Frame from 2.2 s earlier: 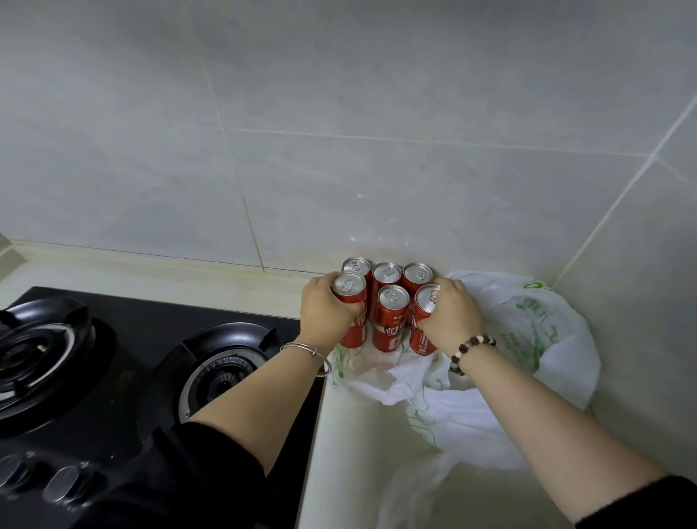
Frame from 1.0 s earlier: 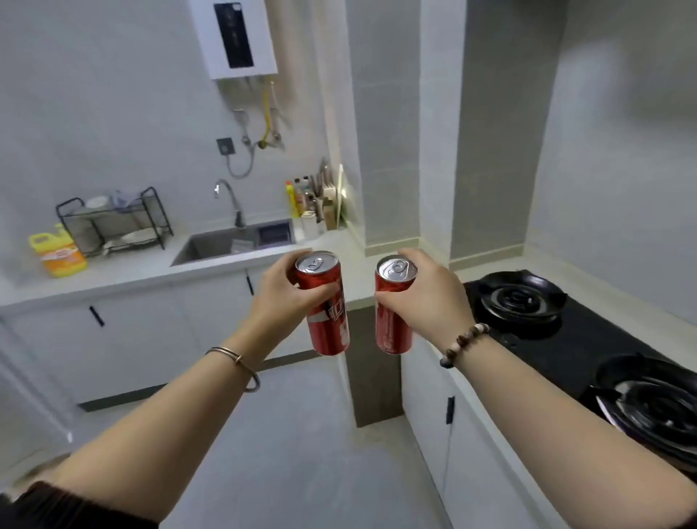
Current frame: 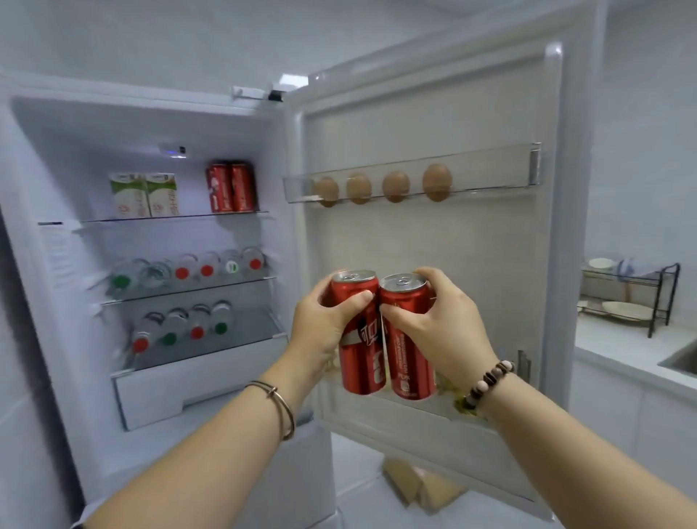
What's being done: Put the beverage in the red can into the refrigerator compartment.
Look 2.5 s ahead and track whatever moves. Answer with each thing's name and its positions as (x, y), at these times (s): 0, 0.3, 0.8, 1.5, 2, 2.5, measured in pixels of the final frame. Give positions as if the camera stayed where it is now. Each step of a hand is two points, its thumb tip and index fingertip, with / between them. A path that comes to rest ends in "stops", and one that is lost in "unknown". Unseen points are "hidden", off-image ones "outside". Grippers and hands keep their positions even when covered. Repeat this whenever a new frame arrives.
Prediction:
red cola can: (359, 333) (259, 291) (187, 214) (205, 176) (212, 183) (221, 185)
red cola can: (408, 336) (291, 293) (214, 215) (230, 174) (236, 181) (239, 182)
left hand: (372, 296)/(365, 279) (270, 259)/(265, 247) (196, 188)/(191, 177) (207, 153)/(197, 141) (214, 158)/(213, 157) (224, 162)/(225, 168)
right hand: (380, 303)/(406, 269) (272, 269)/(297, 245) (197, 193)/(213, 183) (221, 154)/(229, 150) (225, 159)/(236, 157) (230, 158)/(237, 160)

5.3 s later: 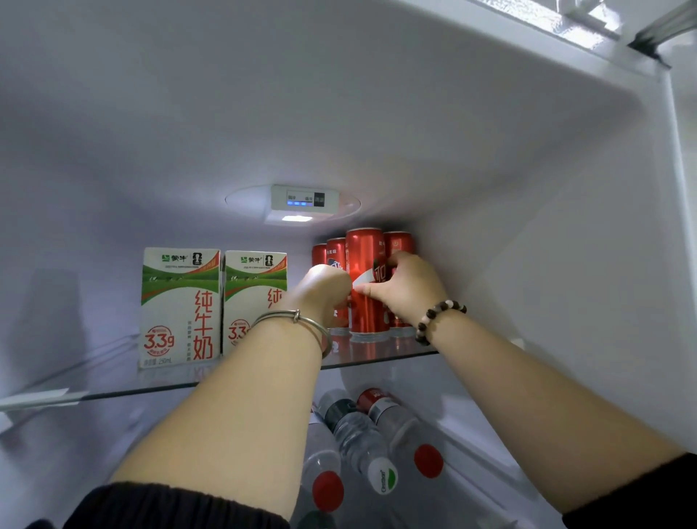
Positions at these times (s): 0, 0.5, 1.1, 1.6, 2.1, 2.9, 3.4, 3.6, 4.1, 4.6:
red cola can: (367, 281) (369, 282) (373, 281) (417, 290) (417, 290) hidden hidden hidden hidden hidden
red cola can: (401, 273) (401, 273) (407, 278) (451, 283) (451, 283) hidden hidden hidden hidden hidden
right hand: (352, 281)/(375, 271) (364, 287)/(389, 281) (370, 288)/(404, 271) (438, 281)/(449, 281) outside unknown

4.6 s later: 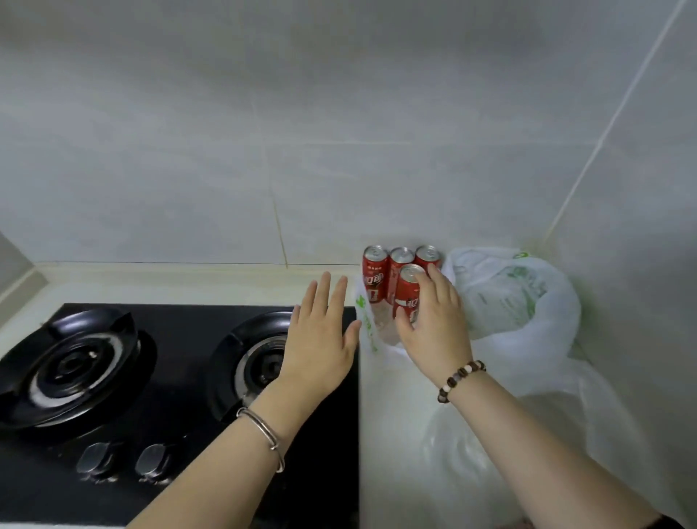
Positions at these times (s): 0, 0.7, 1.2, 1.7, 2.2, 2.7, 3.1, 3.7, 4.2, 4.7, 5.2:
red cola can: (375, 273) (381, 267) (381, 276) (380, 278) (296, 332) hidden hidden hidden hidden hidden hidden
red cola can: (408, 293) (409, 290) (408, 291) (418, 291) (358, 318) outside hidden hidden hidden hidden hidden
left hand: (357, 318)/(340, 273) (386, 278)/(373, 243) (383, 278)/(375, 258) (389, 287)/(372, 254) (317, 343)/(273, 303) unknown
right hand: (397, 307)/(414, 274) (402, 283)/(418, 273) (399, 285)/(418, 274) (407, 287)/(424, 276) (339, 326)/(359, 293) unknown

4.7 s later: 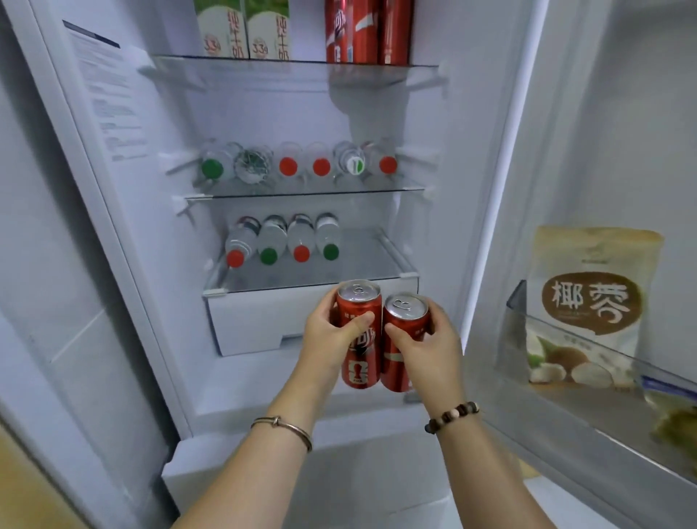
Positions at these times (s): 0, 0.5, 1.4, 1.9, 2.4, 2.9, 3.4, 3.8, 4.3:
red cola can: (359, 334) (350, 246) (354, 229) (354, 221) (354, 211) (349, 206) stops
red cola can: (403, 341) (386, 248) (383, 228) (385, 230) (381, 226) (376, 220) (370, 213) (369, 210) (371, 206)
left hand: (372, 316)/(362, 288) (361, 234)/(352, 217) (366, 231)/(360, 207) (361, 230)/(352, 213) (360, 217)/(353, 210) (355, 212)/(345, 203) (351, 210)/(343, 205) (355, 208)/(348, 200) (355, 208)/(350, 201)
right hand: (385, 326)/(403, 298) (374, 240)/(395, 222) (377, 219)/(390, 207) (375, 241)/(392, 231) (370, 237)/(390, 231) (365, 231)/(384, 225) (358, 223)/(377, 216) (359, 218)/(380, 213) (366, 213)/(382, 209)

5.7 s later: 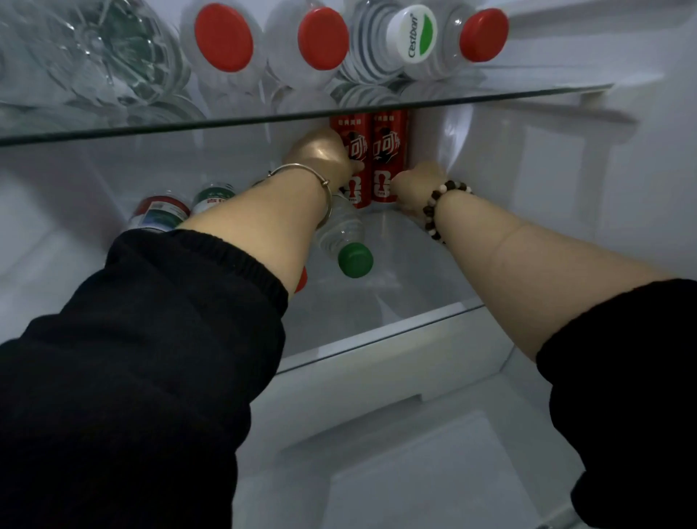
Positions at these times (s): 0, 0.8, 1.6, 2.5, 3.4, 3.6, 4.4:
left hand: (362, 163)/(341, 151) (416, 220)/(397, 187) outside unknown
right hand: (392, 185)/(393, 191) (477, 225)/(490, 195) outside unknown

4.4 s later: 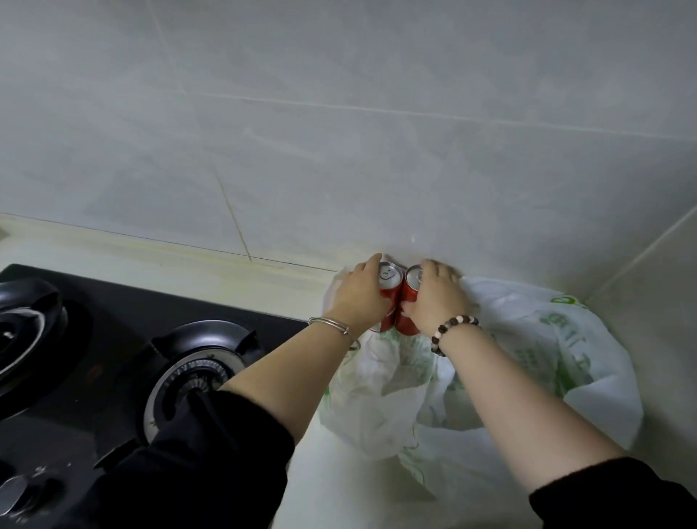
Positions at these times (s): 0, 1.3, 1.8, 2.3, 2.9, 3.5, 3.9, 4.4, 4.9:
red cola can: (412, 298) outside hidden hidden hidden hidden hidden hidden hidden

